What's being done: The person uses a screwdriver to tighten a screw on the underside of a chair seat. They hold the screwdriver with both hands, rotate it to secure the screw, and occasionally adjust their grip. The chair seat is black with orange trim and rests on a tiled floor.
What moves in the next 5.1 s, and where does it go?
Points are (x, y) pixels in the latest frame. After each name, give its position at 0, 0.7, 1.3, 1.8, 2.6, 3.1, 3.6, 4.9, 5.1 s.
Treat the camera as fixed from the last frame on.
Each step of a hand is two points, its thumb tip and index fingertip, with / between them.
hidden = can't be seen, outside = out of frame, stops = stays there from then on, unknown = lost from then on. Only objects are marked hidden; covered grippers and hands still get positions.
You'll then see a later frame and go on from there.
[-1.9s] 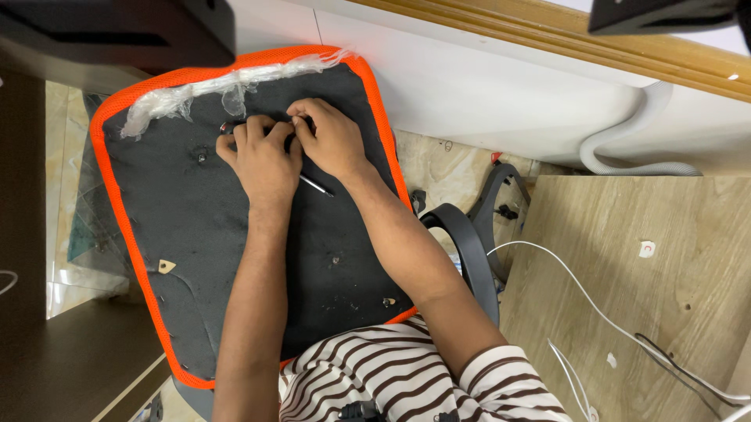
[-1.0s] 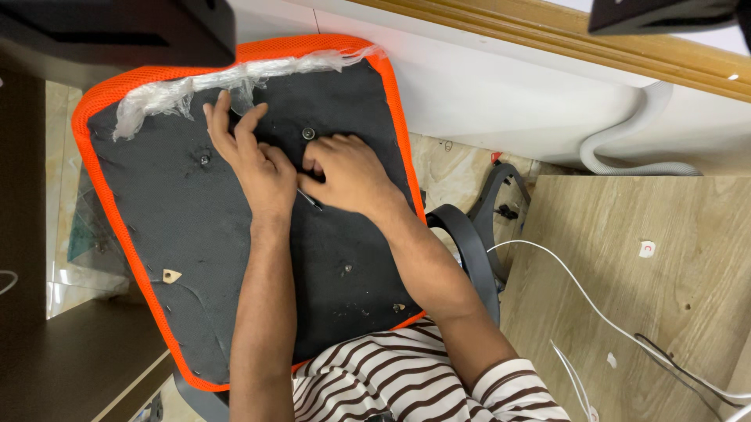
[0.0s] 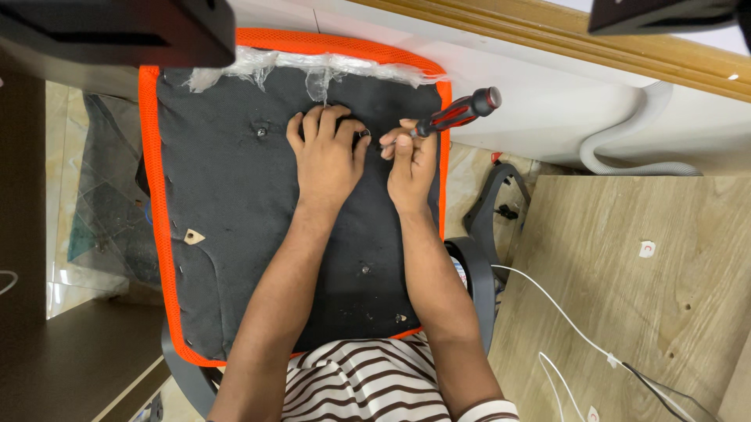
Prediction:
red and black screwdriver: (432, 124) (356, 102) (381, 114) (368, 118) (340, 94) (342, 102) (360, 97) (367, 105) (358, 103)
left hand: (366, 136)/(360, 128) (351, 133)/(345, 119) (350, 135)/(347, 125) (350, 135)/(343, 122) (339, 137)/(333, 122) (341, 147)/(337, 125) stops
right hand: (403, 135)/(402, 123) (346, 121)/(349, 112) (355, 129)/(358, 118) (351, 124)/(352, 116) (333, 118)/(339, 107) (341, 123)/(339, 113) (344, 122)/(347, 116) (351, 120)/(359, 84) (341, 117)/(348, 96)

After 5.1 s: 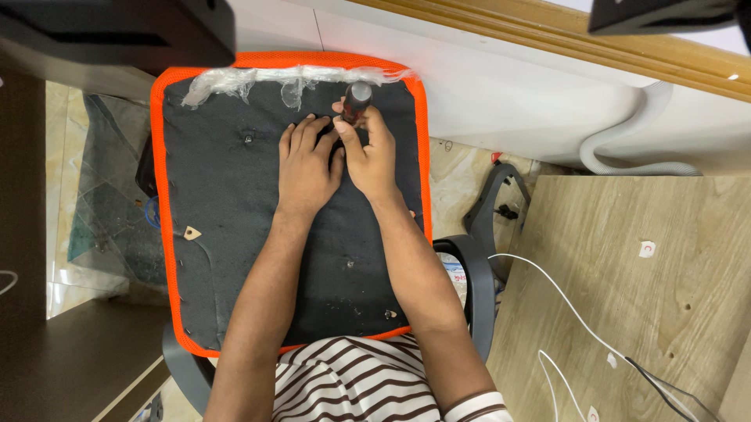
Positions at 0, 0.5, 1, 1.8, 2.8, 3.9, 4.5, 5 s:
red and black screwdriver: (353, 108) (366, 133) (399, 120) (372, 98) (351, 126) (357, 108) (342, 96) (342, 114)
left hand: (340, 151)/(336, 128) (342, 152)/(336, 128) (347, 147)/(339, 129) (345, 138)/(341, 128) (348, 147)/(342, 136) (348, 137)/(342, 128) (340, 138)/(336, 131) (338, 141)/(336, 132)
right hand: (337, 122)/(344, 101) (348, 137)/(357, 100) (373, 126)/(382, 108) (352, 120)/(352, 108) (338, 132)/(349, 132) (347, 127)/(345, 119) (338, 121)/(336, 113) (340, 131)/(344, 121)

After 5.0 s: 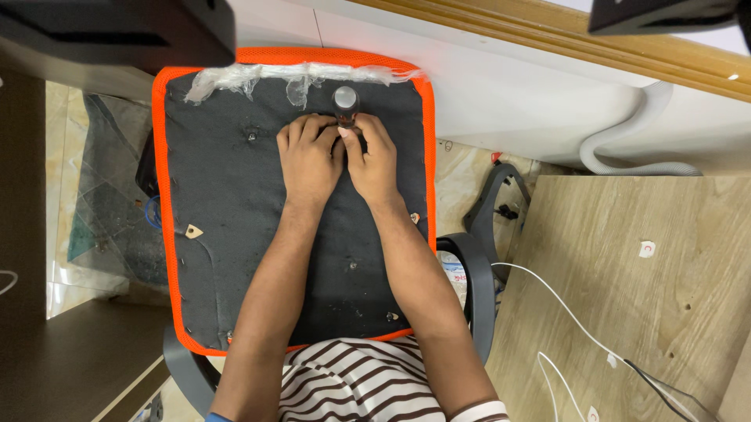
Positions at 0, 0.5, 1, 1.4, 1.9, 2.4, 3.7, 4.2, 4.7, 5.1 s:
red and black screwdriver: (345, 111) (346, 101) (354, 106) (353, 112) (394, 124) (416, 104) (392, 126) (402, 123) (383, 129) (368, 136)
left hand: (340, 138)/(338, 129) (346, 137)/(343, 130) (342, 136)/(340, 130) (351, 138)/(343, 127) (353, 133)/(342, 122) (354, 141)/(347, 125) (351, 133)/(338, 128) (354, 114)/(344, 116) (333, 141)/(343, 141) (321, 136)/(339, 127)
right hand: (343, 128)/(346, 118) (349, 121)/(343, 114) (339, 123)/(355, 106) (353, 129)/(342, 109) (353, 120)/(350, 100) (389, 109)/(376, 119) (354, 123)/(344, 134) (365, 120)/(354, 127) (360, 132)/(355, 125) (345, 141)/(338, 135)

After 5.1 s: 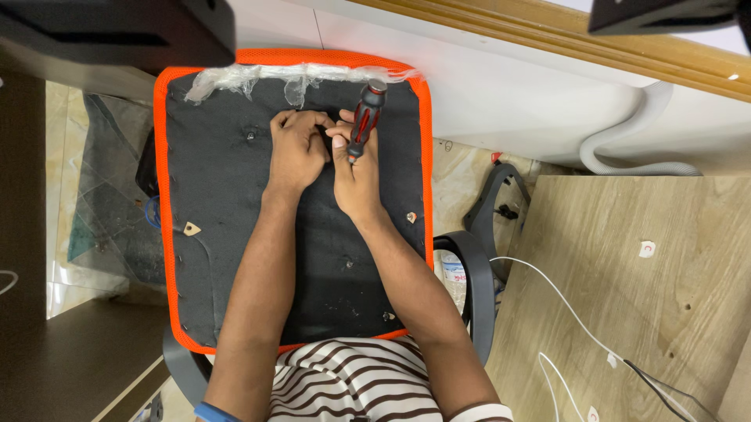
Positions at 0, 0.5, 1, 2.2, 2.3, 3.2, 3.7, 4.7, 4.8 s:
red and black screwdriver: (360, 134) (385, 121) (395, 129) (320, 188) stops
left hand: (314, 134)/(332, 125) (318, 143)/(331, 107) (318, 134)/(337, 123) (318, 139)/(332, 118) (319, 142)/(333, 121) (319, 142)/(331, 118) stops
right hand: (336, 138)/(330, 133) (356, 133)/(348, 130) (365, 145)/(358, 152) (338, 139)/(344, 126) (338, 141)/(342, 124) (344, 145)/(347, 115) (341, 141)/(342, 113) (336, 141)/(343, 123) (338, 137)/(336, 121)

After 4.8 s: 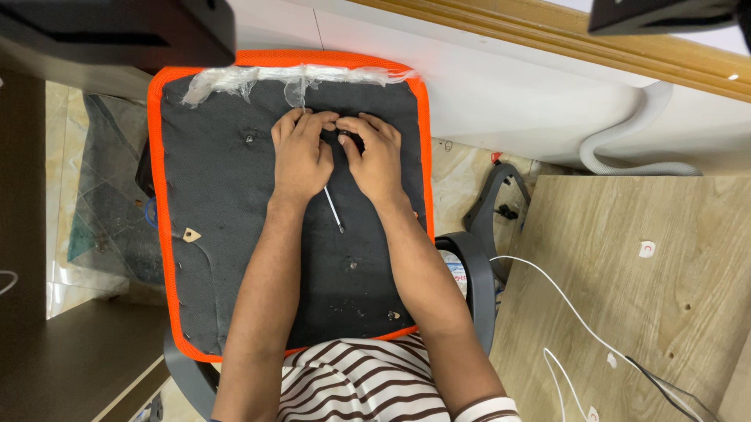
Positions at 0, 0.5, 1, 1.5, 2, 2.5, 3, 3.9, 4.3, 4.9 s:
right hand: (340, 138)/(338, 122) (336, 139)/(342, 120) (347, 138)/(337, 115) (335, 160)/(321, 143) (337, 157)/(331, 137) (340, 140)/(342, 126) (344, 134)/(341, 118) (342, 146)/(350, 119) (335, 133)/(339, 125) (335, 141)/(343, 118)

